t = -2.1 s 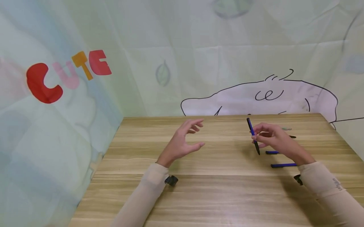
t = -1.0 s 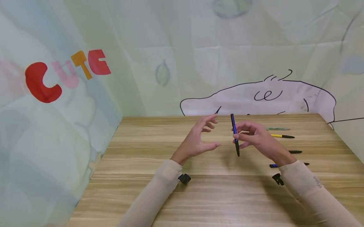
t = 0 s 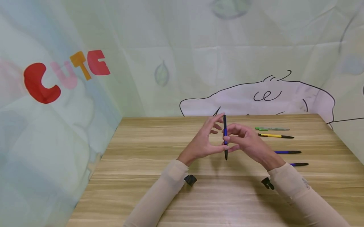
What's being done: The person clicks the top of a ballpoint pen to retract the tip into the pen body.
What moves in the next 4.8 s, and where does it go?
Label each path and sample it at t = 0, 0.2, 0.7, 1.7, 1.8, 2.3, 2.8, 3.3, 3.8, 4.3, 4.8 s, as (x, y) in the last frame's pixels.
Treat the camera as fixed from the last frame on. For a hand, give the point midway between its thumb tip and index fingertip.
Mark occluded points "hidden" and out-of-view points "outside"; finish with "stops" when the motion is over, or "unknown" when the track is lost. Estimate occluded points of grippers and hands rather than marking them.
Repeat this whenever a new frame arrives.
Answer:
blue and black ballpoint pen: (225, 137) (225, 137) (224, 138) (230, 139) (231, 139) (245, 137) (260, 135) (268, 137) (273, 139) (279, 141) (280, 144)
left hand: (219, 130) (219, 130) (219, 130) (213, 131) (211, 131) (200, 134) (190, 136) (182, 138) (176, 139) stops
right hand: (217, 136) (216, 136) (216, 134) (221, 138) (223, 137) (235, 136) (248, 134) (255, 136) (261, 138) (265, 141) (266, 144)

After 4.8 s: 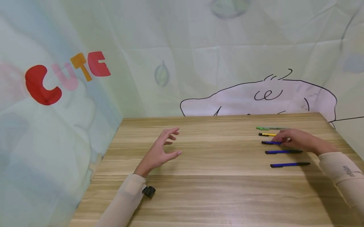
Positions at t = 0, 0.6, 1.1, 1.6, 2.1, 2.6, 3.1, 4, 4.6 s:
blue and black ballpoint pen: (280, 143) (279, 143) (287, 146) stops
blue and black ballpoint pen: (284, 152) (284, 152) (284, 152) (284, 152) (280, 151) (279, 150) (271, 143) (252, 139) (243, 137)
left hand: (174, 140) (174, 140) (175, 139) (176, 139) (177, 139) (180, 137) (187, 134) (200, 129) (211, 128)
right hand: (267, 144) (268, 143) (270, 143) (269, 148) (269, 153) (268, 150) (261, 143) (245, 136) (236, 133)

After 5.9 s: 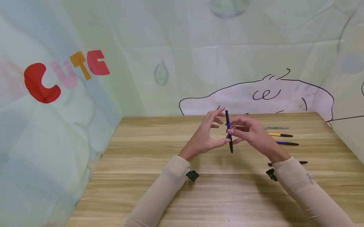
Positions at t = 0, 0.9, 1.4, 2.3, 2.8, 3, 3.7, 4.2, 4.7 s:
blue and black ballpoint pen: (229, 131) (225, 129) (224, 130) (240, 137) (258, 140) (263, 140) (270, 146) (276, 150) (276, 152)
left hand: (220, 124) (221, 125) (220, 125) (209, 130) (191, 132) (187, 133) (176, 133) (171, 133) (168, 132)
right hand: (220, 128) (218, 126) (217, 126) (231, 137) (248, 140) (253, 140) (265, 148) (270, 152) (270, 155)

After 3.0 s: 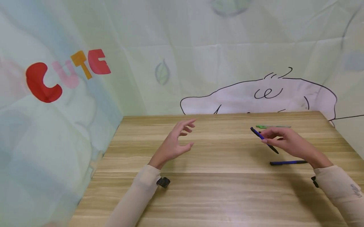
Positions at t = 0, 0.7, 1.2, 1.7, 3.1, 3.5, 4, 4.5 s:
blue and black ballpoint pen: (264, 140) (272, 146) (277, 150) (278, 152) (268, 151) stops
blue and black ballpoint pen: (289, 163) (289, 163) (289, 163) (289, 163) (287, 163) (285, 162) (278, 153) (267, 148)
left hand: (188, 132) (177, 133) (172, 132) (169, 131) (173, 130) (175, 130) (180, 128) (187, 127)
right hand: (254, 139) (266, 147) (272, 151) (271, 154) (275, 163) (275, 162) (268, 155) (257, 149)

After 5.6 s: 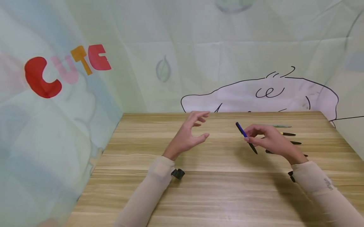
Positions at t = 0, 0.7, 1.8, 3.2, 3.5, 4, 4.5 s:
blue and black ballpoint pen: (247, 138) (237, 135) (228, 131) (229, 130) (231, 135) (240, 140) (255, 147)
left hand: (202, 123) (212, 123) (221, 124) (221, 123) (217, 126) (201, 129) (187, 131)
right hand: (237, 138) (228, 133) (219, 129) (219, 127) (222, 133) (230, 139) (244, 147)

